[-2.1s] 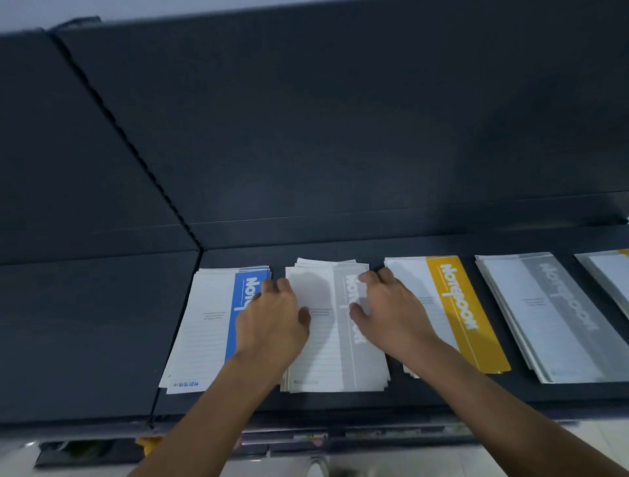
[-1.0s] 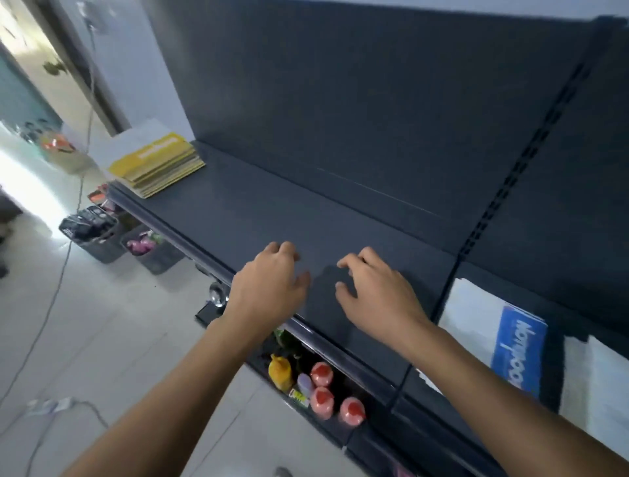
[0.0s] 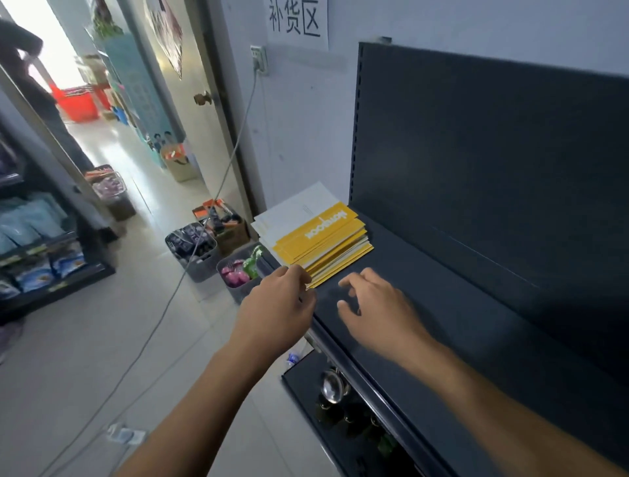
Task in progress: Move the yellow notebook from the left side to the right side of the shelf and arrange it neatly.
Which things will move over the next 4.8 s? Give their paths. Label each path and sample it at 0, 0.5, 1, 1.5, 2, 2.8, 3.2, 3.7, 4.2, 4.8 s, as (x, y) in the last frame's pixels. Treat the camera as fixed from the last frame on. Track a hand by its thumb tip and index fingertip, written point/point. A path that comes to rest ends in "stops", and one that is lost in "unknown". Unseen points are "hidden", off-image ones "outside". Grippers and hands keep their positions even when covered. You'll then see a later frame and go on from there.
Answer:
yellow and white notebooks: (306, 222) (306, 222) (306, 222) (306, 222) (303, 230) (288, 230) (286, 227) (285, 226) (285, 229) (289, 226)
left hand: (313, 285)/(311, 281) (267, 236)/(270, 234) (282, 214)/(287, 211) (304, 199)/(304, 183) (309, 206)/(304, 198) (298, 201)/(293, 195) (294, 196)/(288, 195) (297, 196)/(287, 190) (293, 199)/(287, 197) (296, 194)/(294, 186)
right hand: (339, 296)/(340, 285) (298, 245)/(301, 239) (305, 244)/(314, 239) (335, 231)/(349, 228) (328, 227)/(328, 245) (309, 222)/(322, 233) (306, 224)/(320, 235) (307, 222)/(317, 235) (310, 223)/(321, 235) (314, 228)/(318, 242)

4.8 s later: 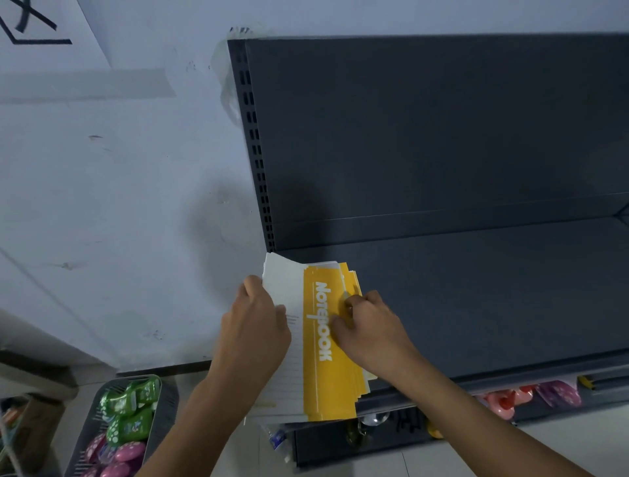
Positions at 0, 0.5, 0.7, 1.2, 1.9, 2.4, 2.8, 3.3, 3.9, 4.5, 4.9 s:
yellow and white notebooks: (307, 339) (311, 304) (346, 304) (472, 314) outside outside outside outside outside outside outside
left hand: (280, 296)/(266, 290) (278, 261)/(264, 258) (315, 270)/(300, 256) (449, 275)/(428, 257) outside outside outside outside outside outside outside
right hand: (332, 311)/(346, 319) (336, 278)/(343, 290) (365, 276)/(372, 279) (502, 291)/(509, 293) outside outside outside outside outside outside outside

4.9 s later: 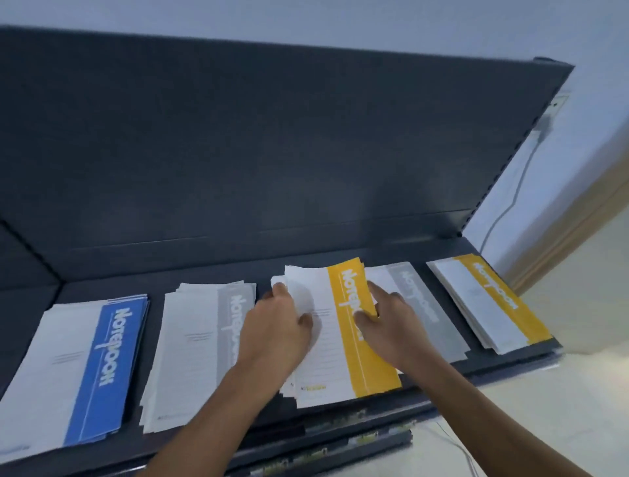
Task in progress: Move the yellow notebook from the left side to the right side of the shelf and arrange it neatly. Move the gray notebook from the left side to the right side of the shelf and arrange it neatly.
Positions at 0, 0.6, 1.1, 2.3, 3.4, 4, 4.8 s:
yellow and white notebooks: (336, 330) (326, 327) (318, 319) stops
left hand: (304, 305)/(285, 294) (303, 307)/(281, 296) (298, 306)/(277, 294) outside unknown
right hand: (361, 310)/(353, 291) (346, 305)/(349, 284) (344, 296)/(346, 280) outside unknown

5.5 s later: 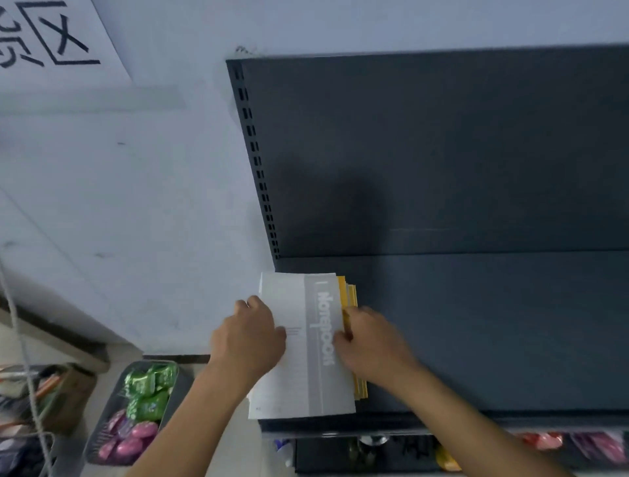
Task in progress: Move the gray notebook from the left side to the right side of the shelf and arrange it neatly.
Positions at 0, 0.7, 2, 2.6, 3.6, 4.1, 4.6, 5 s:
gray and white notebooks: (303, 344) (284, 352) (341, 353) (498, 370) outside outside outside outside
left hand: (280, 320)/(259, 313) (262, 324)/(247, 320) (311, 311)/(298, 298) (472, 320)/(453, 295) outside outside outside outside
right hand: (339, 329)/(344, 334) (310, 333)/(327, 322) (357, 327)/(373, 315) (530, 348)/(543, 334) outside outside outside outside

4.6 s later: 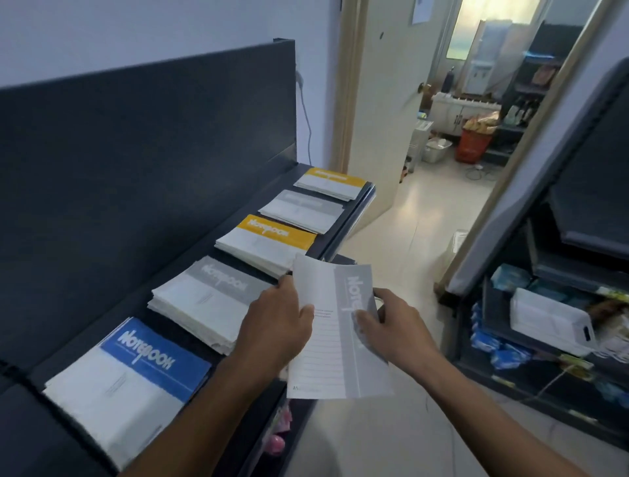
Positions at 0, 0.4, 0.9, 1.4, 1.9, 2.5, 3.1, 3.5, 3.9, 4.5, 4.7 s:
gray and white notebooks: (336, 329) (386, 273) (372, 217) (336, 196) (314, 203) (309, 206) (304, 204) (304, 204) (304, 204) hidden hidden
left hand: (310, 299)/(295, 281) (368, 247)/(352, 235) (354, 199)/(342, 196) (315, 186)/(306, 188) (298, 197)/(279, 198) (294, 200)/(280, 204) (291, 200)/(281, 204) (274, 227)/(265, 236) (245, 304)/(233, 319) outside outside
right hand: (362, 309)/(361, 292) (412, 261)/(400, 252) (391, 205)/(381, 198) (347, 184)/(333, 177) (316, 186)/(309, 184) (309, 190)/(306, 186) (301, 191)/(291, 189) (277, 214)/(264, 216) (251, 282)/(236, 289) outside outside

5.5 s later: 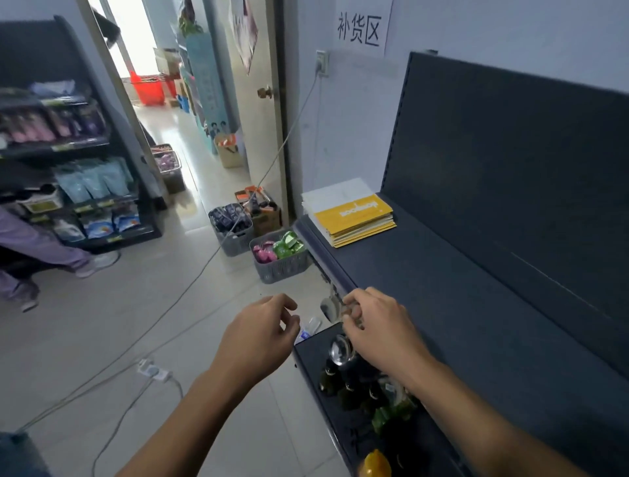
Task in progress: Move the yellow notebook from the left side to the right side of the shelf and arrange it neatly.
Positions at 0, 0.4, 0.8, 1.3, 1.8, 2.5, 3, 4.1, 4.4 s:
yellow and white notebook: (346, 206) (346, 206) (346, 206) (346, 206) (341, 207) (335, 205) (333, 200) (378, 241) (418, 294)
left hand: (296, 312)/(299, 304) (279, 242)/(284, 241) (304, 198)/(309, 198) (336, 177)/(337, 173) (340, 186)/(338, 184) (338, 185)/(334, 182) (335, 179)/(332, 174) (385, 215)/(393, 202) (431, 262)/(436, 246)
right hand: (345, 312)/(343, 305) (318, 252)/(319, 247) (330, 215)/(333, 211) (355, 203)/(361, 202) (358, 211)/(358, 221) (351, 207)/(354, 218) (343, 203)/(347, 214) (394, 242)/(401, 258) (441, 309)/(438, 329)

